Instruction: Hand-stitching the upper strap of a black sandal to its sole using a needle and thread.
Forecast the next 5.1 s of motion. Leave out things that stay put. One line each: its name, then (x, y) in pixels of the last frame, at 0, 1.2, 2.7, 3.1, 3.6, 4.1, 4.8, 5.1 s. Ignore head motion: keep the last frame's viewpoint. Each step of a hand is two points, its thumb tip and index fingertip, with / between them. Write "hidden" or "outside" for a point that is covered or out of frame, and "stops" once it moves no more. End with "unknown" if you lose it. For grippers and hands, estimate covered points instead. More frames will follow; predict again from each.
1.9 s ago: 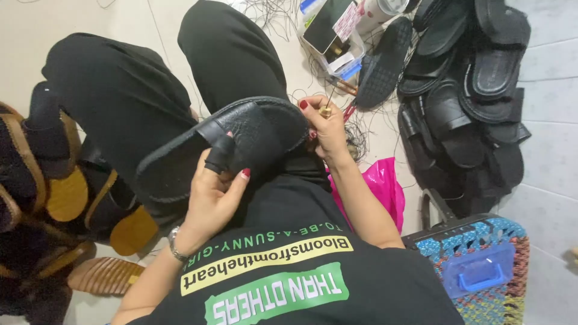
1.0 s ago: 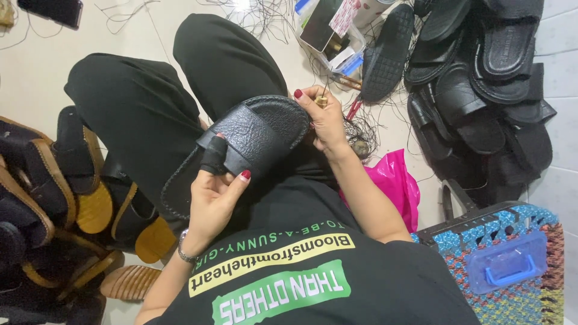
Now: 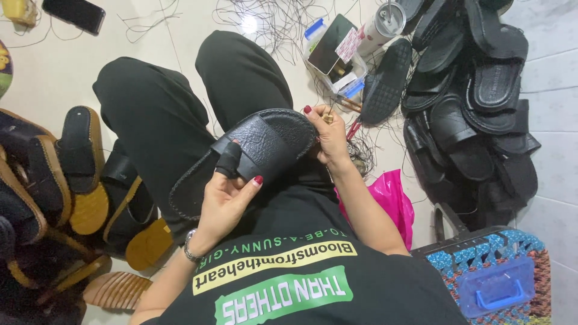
black slide sandal: (246, 161) (195, 143) (195, 143) (195, 142) (195, 141) (196, 141) (197, 121) (202, 107)
brass-handled stitching awl: (329, 116) (312, 129) (311, 130) (310, 129) (310, 129) (312, 128) (307, 140) (260, 164)
left hand: (252, 184)/(246, 161) (225, 145)/(204, 113) (227, 148)/(206, 117) (227, 147)/(206, 116) (227, 147)/(206, 116) (229, 146)/(209, 115) (236, 139)/(221, 113) (183, 132)/(170, 99)
right hand: (307, 108)/(313, 113) (292, 125)/(294, 126) (290, 125)/(292, 128) (290, 124)/(292, 127) (289, 124)/(292, 127) (291, 124)/(293, 127) (280, 149)/(285, 131) (239, 173)/(247, 147)

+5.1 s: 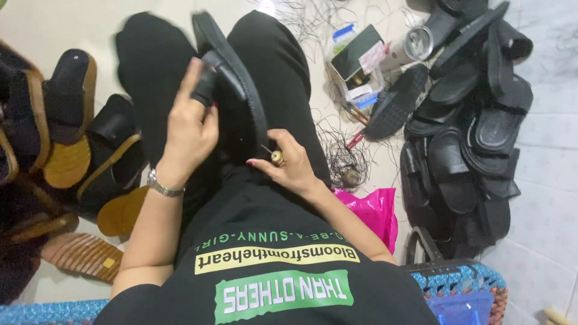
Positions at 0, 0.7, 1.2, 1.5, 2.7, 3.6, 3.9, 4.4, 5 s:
black slide sandal: (233, 86) (232, 83) (234, 82) (231, 81) (236, 77) (239, 79) (239, 78) (240, 75) (235, 73)
brass-handled stitching awl: (276, 156) (275, 158) (288, 147) (327, 141) (281, 145) (279, 144) (273, 144) (284, 153) (287, 148)
left hand: (208, 108)/(205, 69) (253, 163)/(233, 102) (254, 167)/(232, 92) (260, 168)/(228, 92) (267, 167)/(243, 94) (266, 166)/(246, 95) (267, 165)/(246, 96) (265, 170)/(248, 98) (268, 164)/(244, 95)
right hand: (252, 161)/(267, 137) (251, 160)/(255, 123) (265, 154)/(258, 118) (310, 157)/(312, 159) (285, 148)/(275, 144) (290, 150)/(268, 134) (283, 148)/(263, 126) (270, 158)/(276, 130) (272, 150)/(280, 134)

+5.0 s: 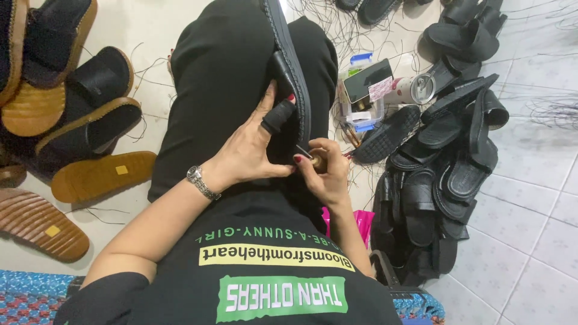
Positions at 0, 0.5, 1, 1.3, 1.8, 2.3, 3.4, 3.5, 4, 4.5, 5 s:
brass-handled stitching awl: (314, 160) (314, 169) (307, 155) (312, 159) (310, 159) (325, 172) (317, 158) (311, 156) (306, 156) (311, 159) (304, 155)
left hand: (290, 169)/(294, 98) (293, 168)/(295, 97) (298, 170)/(291, 97) (299, 169)/(290, 98) (295, 168)/(289, 96) (295, 169)/(288, 99) (291, 165)/(286, 104) (293, 167)/(289, 103) (296, 163)/(293, 108) (300, 164)/(304, 103) (297, 165)/(304, 105)
right hand: (298, 157)/(311, 144) (313, 180)/(319, 167) (311, 161)/(307, 156) (316, 167)/(312, 161) (299, 153)/(308, 145) (318, 186)/(326, 168) (307, 160)/(312, 143) (315, 164)/(311, 156) (310, 166)/(308, 160) (317, 167)/(315, 164) (299, 154)/(302, 161)

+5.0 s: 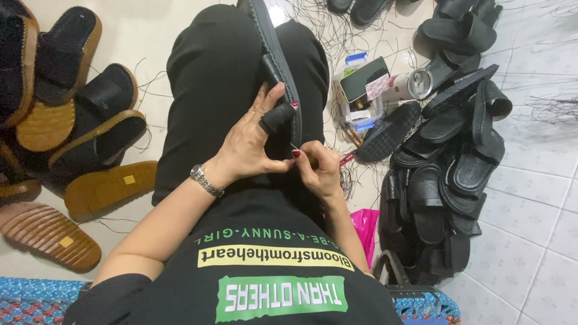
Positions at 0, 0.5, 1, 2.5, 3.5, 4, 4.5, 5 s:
brass-handled stitching awl: (299, 152) (294, 144) (290, 156) (312, 169) (304, 153) (318, 168) (318, 140) (296, 116)
left hand: (293, 163)/(294, 103) (292, 162)/(294, 102) (289, 164)/(292, 107) (290, 164)/(290, 107) (291, 160)/(292, 106) (289, 161)/(286, 103) (285, 145)/(287, 139) (280, 148)/(267, 155)
right hand: (293, 151)/(297, 158) (296, 146)/(301, 154) (297, 155)/(305, 163) (321, 177)/(324, 178) (300, 148)/(293, 132) (318, 175)/(317, 140) (300, 137)/(301, 126) (272, 124)/(281, 95)

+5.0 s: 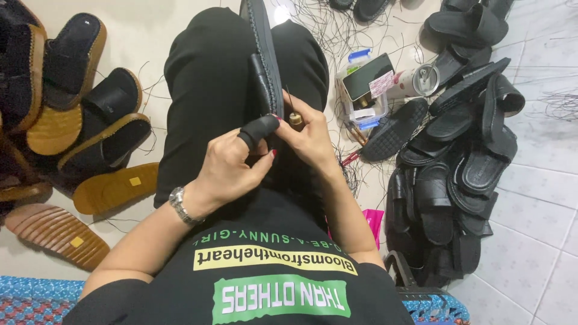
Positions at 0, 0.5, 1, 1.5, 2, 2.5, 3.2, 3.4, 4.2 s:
brass-handled stitching awl: (294, 117) (289, 119) (286, 119) (285, 120) (284, 122) (307, 151) (284, 154) (288, 158) (295, 154)
black stitching thread: hidden hidden hidden hidden hidden (271, 149) (278, 153) (283, 155) (285, 149)
left hand: (276, 150)/(263, 157) (250, 135)/(239, 151) (257, 154)/(254, 153) (267, 166)/(267, 161) (269, 157)/(267, 158) (257, 151)/(239, 99) (272, 150)/(270, 147) (283, 153)/(282, 151) (280, 142)/(278, 133)
right hand: (270, 125)/(278, 97) (260, 124)/(273, 93) (261, 123)/(273, 93) (260, 127)/(270, 97) (261, 125)/(270, 94) (303, 152)/(293, 136) (287, 157)/(285, 158) (290, 157)/(284, 167) (300, 162)/(297, 160)

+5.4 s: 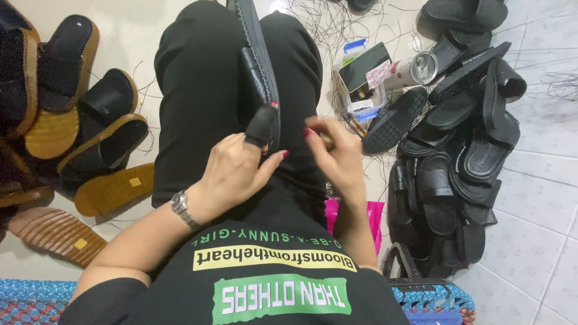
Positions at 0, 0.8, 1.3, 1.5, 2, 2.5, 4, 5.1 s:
brass-handled stitching awl: (325, 141) (285, 109) (282, 112) (292, 116) (315, 156) (339, 149) (300, 157) (301, 155)
left hand: (284, 151)/(265, 152) (266, 146)/(256, 153) (255, 147)/(239, 97) (255, 140)/(261, 136) (279, 160)/(264, 120) (266, 152)/(259, 117) (266, 156)/(257, 113) (271, 160)/(261, 116)
right hand: (310, 135)/(307, 125) (252, 116)/(262, 86) (251, 115)/(262, 85) (260, 116)/(264, 90) (291, 158)/(289, 158) (317, 142)/(318, 146) (284, 153)/(278, 151) (282, 158)/(278, 131)

